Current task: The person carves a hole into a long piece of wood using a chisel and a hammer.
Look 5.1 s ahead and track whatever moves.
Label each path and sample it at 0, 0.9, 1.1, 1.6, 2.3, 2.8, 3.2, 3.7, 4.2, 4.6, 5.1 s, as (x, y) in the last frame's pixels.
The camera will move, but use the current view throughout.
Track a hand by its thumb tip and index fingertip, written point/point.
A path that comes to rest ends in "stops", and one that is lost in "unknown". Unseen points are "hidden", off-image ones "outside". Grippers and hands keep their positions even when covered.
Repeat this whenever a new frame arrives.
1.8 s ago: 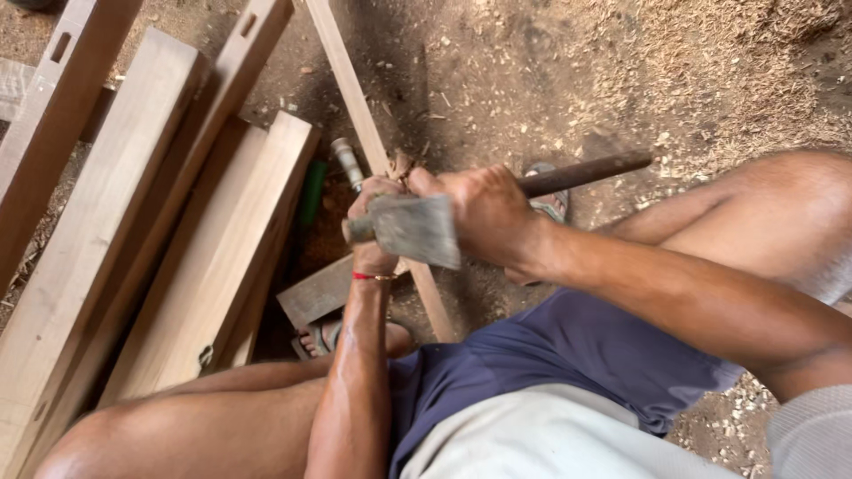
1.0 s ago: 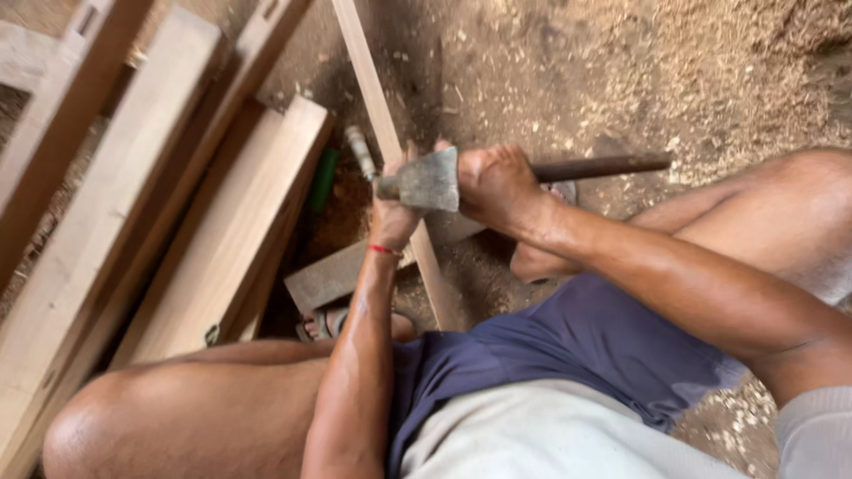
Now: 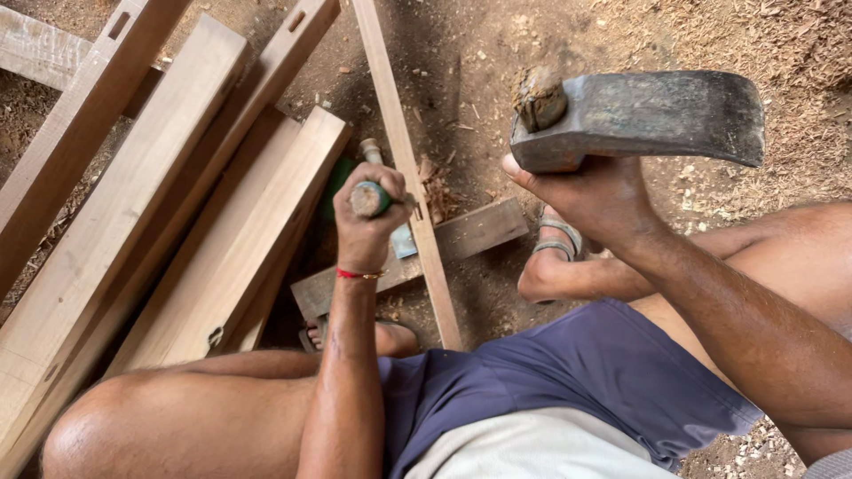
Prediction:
adze-style hammer with dark wooden handle: (612, 126) (541, 198) (493, 234) (485, 230) (602, 178) (576, 169) (484, 209) (491, 204) (537, 160) (551, 158) (563, 161)
green-handled chisel with flat shiny blade: (378, 201) (417, 215) (416, 224) (411, 218) (375, 181) (403, 186) (405, 201) (421, 207) (350, 213) (376, 227) (372, 220)
left hand: (407, 202)/(395, 191) (448, 219)/(438, 204) (457, 223)/(449, 209) (445, 220)/(434, 201) (411, 184)/(397, 175) (432, 206)/(424, 192) (447, 209)/(440, 192) (445, 218)/(442, 193) (353, 160)/(328, 155) (363, 204)/(348, 188) (355, 228)/(343, 225)
right hand: (511, 171)/(525, 154) (477, 221)/(476, 186) (473, 240)/(474, 204) (453, 223)/(464, 214) (507, 208)/(519, 164) (499, 215)/(508, 190) (459, 199)/(463, 187) (458, 223)/(461, 206) (474, 169)/(484, 151) (491, 173)/(495, 159) (500, 170)/(501, 159)

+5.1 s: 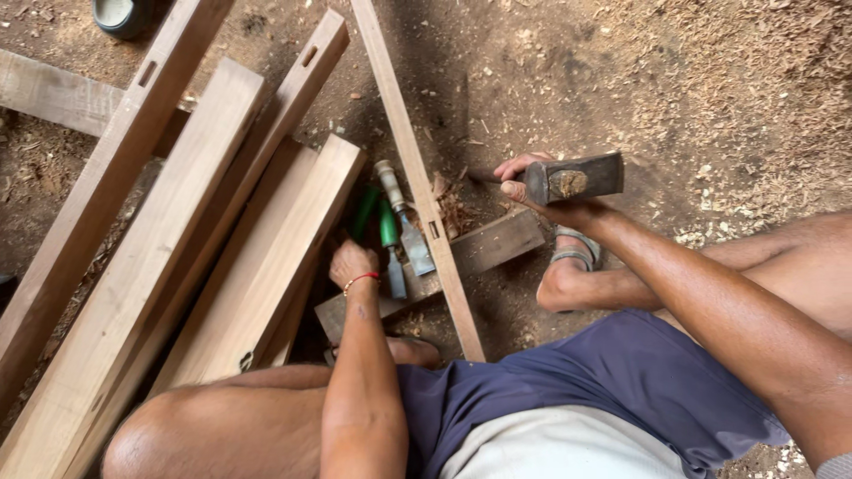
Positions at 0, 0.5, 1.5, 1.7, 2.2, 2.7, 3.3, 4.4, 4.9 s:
adze-style hammer with dark wooden handle: (566, 181) (568, 170) (551, 176) (550, 172) (549, 167) (551, 209) (536, 220) (632, 173) (593, 142)
green-handled chisel with narrow dark blade: (359, 224) (365, 228) (304, 210) (307, 198) (346, 210) (363, 269) (367, 300) (320, 219) (312, 171)
left hand: (366, 251)/(354, 248) (368, 237)/(350, 231) (400, 208)/(377, 196) (415, 209)/(393, 204) (440, 224)/(424, 215) (458, 245)/(454, 198) (440, 255)/(452, 208) (430, 207)/(403, 204) (419, 225)/(396, 225)
right hand: (504, 193)/(505, 181) (507, 183)/(504, 174) (491, 192)/(492, 180) (490, 190)/(490, 178) (482, 187)/(485, 177) (490, 214)/(504, 193) (474, 232)/(487, 223) (525, 256)/(519, 219) (499, 212)/(503, 191)

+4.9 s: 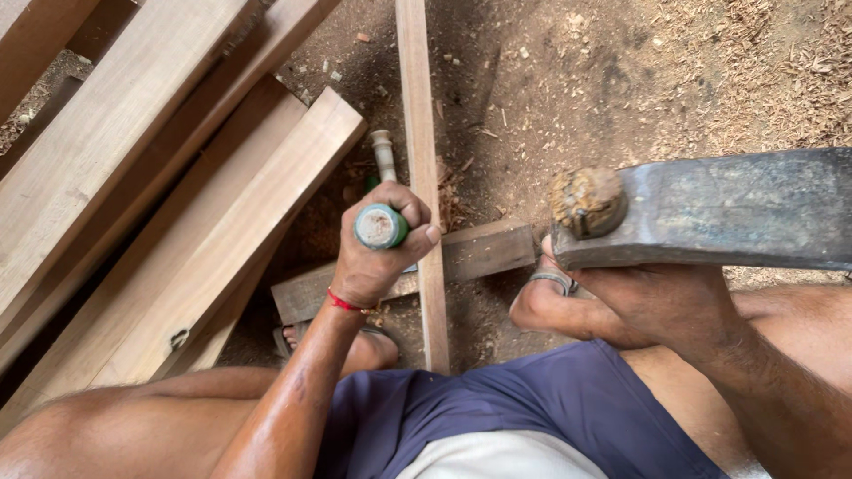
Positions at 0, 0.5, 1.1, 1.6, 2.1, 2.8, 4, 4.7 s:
adze-style hammer with dark wooden handle: (692, 216) (664, 310) (529, 327) (539, 282) (588, 226) (578, 218) (497, 261) (494, 285)
green-handled chisel with narrow dark blade: (389, 229) (419, 260) (398, 274) (434, 265) (404, 234) (380, 217) (394, 255) (407, 255)
left hand: (437, 234)/(412, 228) (457, 270)/(444, 254) (456, 268)/(455, 257) (468, 286)/(467, 258) (467, 238)/(437, 233) (442, 220)/(412, 216) (456, 253)/(449, 234) (459, 262)/(459, 242)
right hand: (548, 257)/(559, 234) (504, 246)/(522, 238) (482, 312)/(524, 293) (509, 305)/(521, 285) (518, 227)/(520, 208) (506, 227)/(509, 204) (486, 286)/(494, 228) (479, 275)/(499, 258)

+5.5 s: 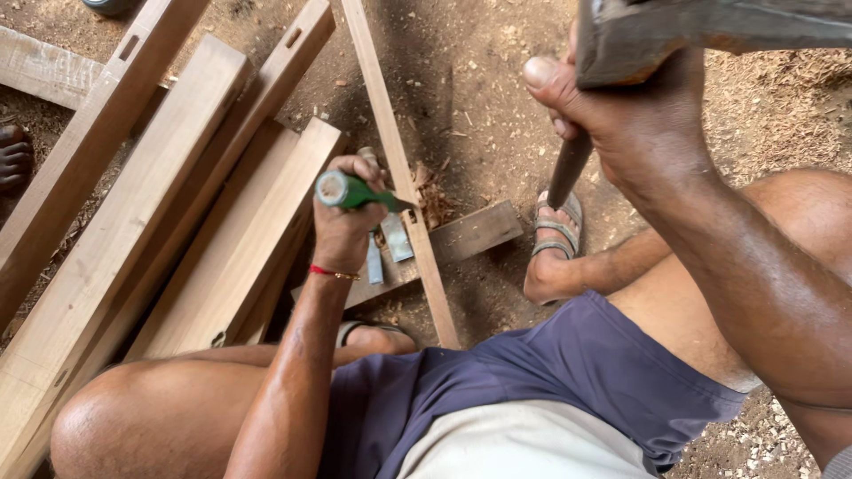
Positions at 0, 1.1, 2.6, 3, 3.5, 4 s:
adze-style hammer with dark wooden handle: (639, 47) (535, 97) (592, 155) (591, 86) (576, 97) (490, 168)
green-handled chisel with narrow dark blade: (366, 196) (371, 217) (367, 185) (381, 194) (388, 191) (408, 193)
left hand: (383, 210)/(368, 179) (397, 227)/(376, 212) (395, 201)/(380, 173) (402, 210)/(398, 194) (408, 212)/(409, 196) (445, 213)/(452, 172)
right hand: (536, 65)/(562, 61) (458, 166)/(458, 110) (476, 149)/(490, 107) (484, 150)/(499, 121) (484, 161)/(493, 126) (463, 187)/(454, 174)

